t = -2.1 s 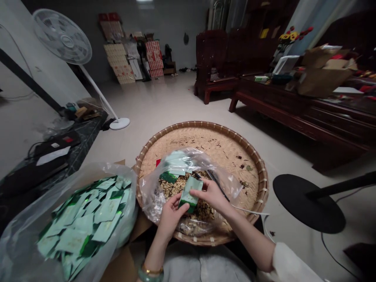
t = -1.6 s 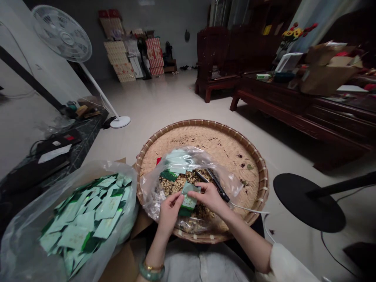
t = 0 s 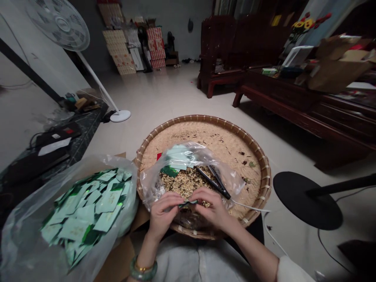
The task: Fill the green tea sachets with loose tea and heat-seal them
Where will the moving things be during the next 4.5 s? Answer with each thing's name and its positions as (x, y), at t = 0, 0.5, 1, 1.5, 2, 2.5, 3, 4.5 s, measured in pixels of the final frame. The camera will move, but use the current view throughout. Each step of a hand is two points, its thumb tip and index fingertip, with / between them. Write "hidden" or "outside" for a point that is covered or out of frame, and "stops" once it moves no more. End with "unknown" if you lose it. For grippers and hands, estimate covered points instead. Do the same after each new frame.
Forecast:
green tea sachet: (188, 205) (189, 208) (184, 198) (184, 200) (187, 207) (184, 203) (185, 204) hidden
black handheld heat sealer: (214, 182) (214, 182) (211, 177) (213, 181) (205, 191) (211, 186) (206, 190) hidden
left hand: (180, 204)/(185, 204) (185, 194)/(183, 199) (193, 196)/(191, 193) (193, 200)/(190, 196) (195, 201)/(194, 200) (183, 192)/(188, 200) (184, 192)/(187, 202) (97, 212)/(126, 183)
right hand: (192, 204)/(188, 203) (190, 193)/(195, 203) (200, 179)/(199, 174) (206, 183)/(203, 170) (197, 193)/(191, 188) (201, 189)/(195, 183) (198, 193)/(193, 185) (185, 169)/(186, 168)

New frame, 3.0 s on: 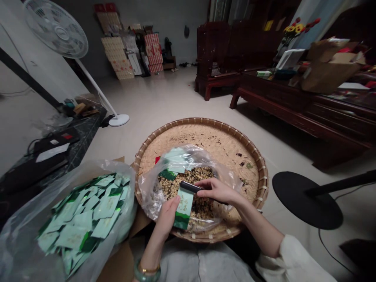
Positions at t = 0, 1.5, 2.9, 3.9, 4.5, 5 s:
green tea sachet: (184, 208) hidden (112, 202) stops
green tea sachet: hidden hidden (183, 196) (182, 196) (183, 197) (169, 196)
black handheld heat sealer: (203, 193) hidden (211, 187) stops
left hand: (182, 195)/(185, 206) (94, 218)/(123, 188) (180, 201)/(182, 198) (173, 195)/(177, 190) (180, 203)/(184, 185) (175, 200)/(169, 186)
right hand: (196, 196)/(191, 188) (183, 173)/(184, 171) (194, 189)/(187, 178) (186, 194)/(180, 196) (182, 193)/(180, 203) (201, 218)/(196, 191)

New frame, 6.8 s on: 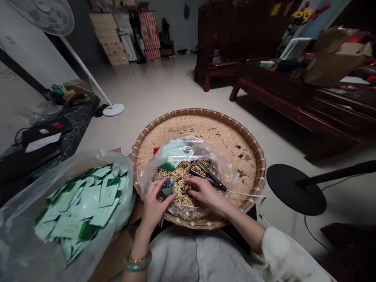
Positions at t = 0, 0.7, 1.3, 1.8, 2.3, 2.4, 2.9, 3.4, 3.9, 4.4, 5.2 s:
green tea sachet: (166, 188) (166, 188) (167, 188) (167, 187) (168, 188) (168, 187) (178, 182) (178, 183) (172, 181) (170, 182) (172, 185)
left hand: (172, 192)/(167, 179) (172, 193)/(167, 179) (172, 192)/(167, 179) (173, 192)/(168, 178) (173, 192)/(168, 178) (174, 193)/(169, 178) (181, 188)/(177, 172) (182, 188)/(176, 173) (176, 186)/(170, 173) stops
right hand: (190, 193)/(182, 182) (190, 185)/(187, 187) (197, 194)/(187, 182) (191, 190)/(179, 184) (188, 189)/(182, 187) (189, 188)/(184, 186) (190, 171)/(188, 167) (181, 179)/(173, 176) (191, 177)/(186, 178) (189, 183)/(183, 183) (186, 175)/(180, 175)

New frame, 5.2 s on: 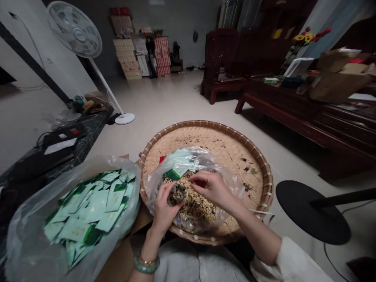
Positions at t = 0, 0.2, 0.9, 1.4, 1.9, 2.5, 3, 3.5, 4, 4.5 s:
green tea sachet: (177, 193) (176, 196) (179, 193) (178, 194) (191, 197) (192, 207) (184, 196) (181, 198) (182, 203) (184, 194)
left hand: (181, 198)/(176, 182) (179, 199)/(176, 184) (181, 196)/(179, 181) (180, 197)/(176, 181) (190, 209)/(188, 196) (196, 201)/(195, 203) (192, 199)/(190, 195) (191, 201)/(188, 198) (189, 207)/(188, 199) (183, 199)/(184, 186)
right hand: (192, 185)/(186, 183) (194, 188)/(189, 188) (185, 191)/(180, 191) (185, 201)/(184, 202) (194, 185)/(191, 178) (187, 185)/(201, 193) (209, 190)/(206, 177) (212, 190)/(207, 180) (201, 212)/(193, 204) (194, 193)/(193, 201)

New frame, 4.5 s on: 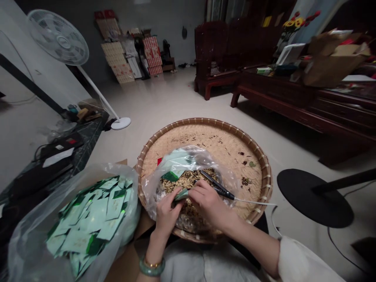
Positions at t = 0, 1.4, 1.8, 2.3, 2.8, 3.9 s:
green tea sachet: (181, 196) (176, 200) (173, 200) (169, 201) (172, 198) (174, 200)
left hand: (181, 200)/(182, 187) (178, 202)/(174, 187) (177, 200)/(172, 187) (175, 200)/(168, 186) (175, 199)/(170, 185) (179, 200)/(172, 188)
right hand: (191, 194)/(190, 202) (199, 201)/(189, 198) (199, 196)/(192, 194) (197, 188)/(192, 190) (194, 187)/(189, 187) (183, 208)/(178, 190)

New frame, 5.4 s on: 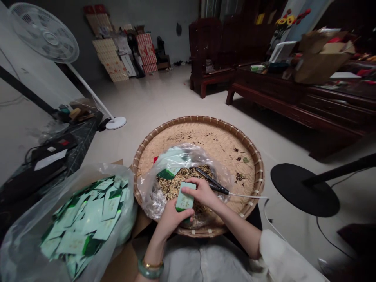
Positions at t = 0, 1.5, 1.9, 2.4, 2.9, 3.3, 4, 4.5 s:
green tea sachet: (186, 200) (182, 207) (179, 205) (181, 208) (177, 205) (184, 210) hidden hidden
black handheld heat sealer: (212, 182) (198, 191) (204, 189) (199, 192) (205, 185) (208, 182) hidden hidden
left hand: (196, 210)/(189, 206) (179, 196)/(186, 202) (176, 197)/(182, 203) (178, 198)/(183, 207) (175, 198)/(181, 203) (182, 201)/(185, 211) (137, 198)/(148, 184) (167, 170)/(164, 157)
right hand: (180, 190)/(183, 190) (192, 192)/(188, 190) (197, 190)/(193, 185) (194, 193)/(190, 189) (200, 186)/(197, 180) (186, 186)/(186, 188) (178, 169)/(177, 164) (181, 172)/(178, 171)

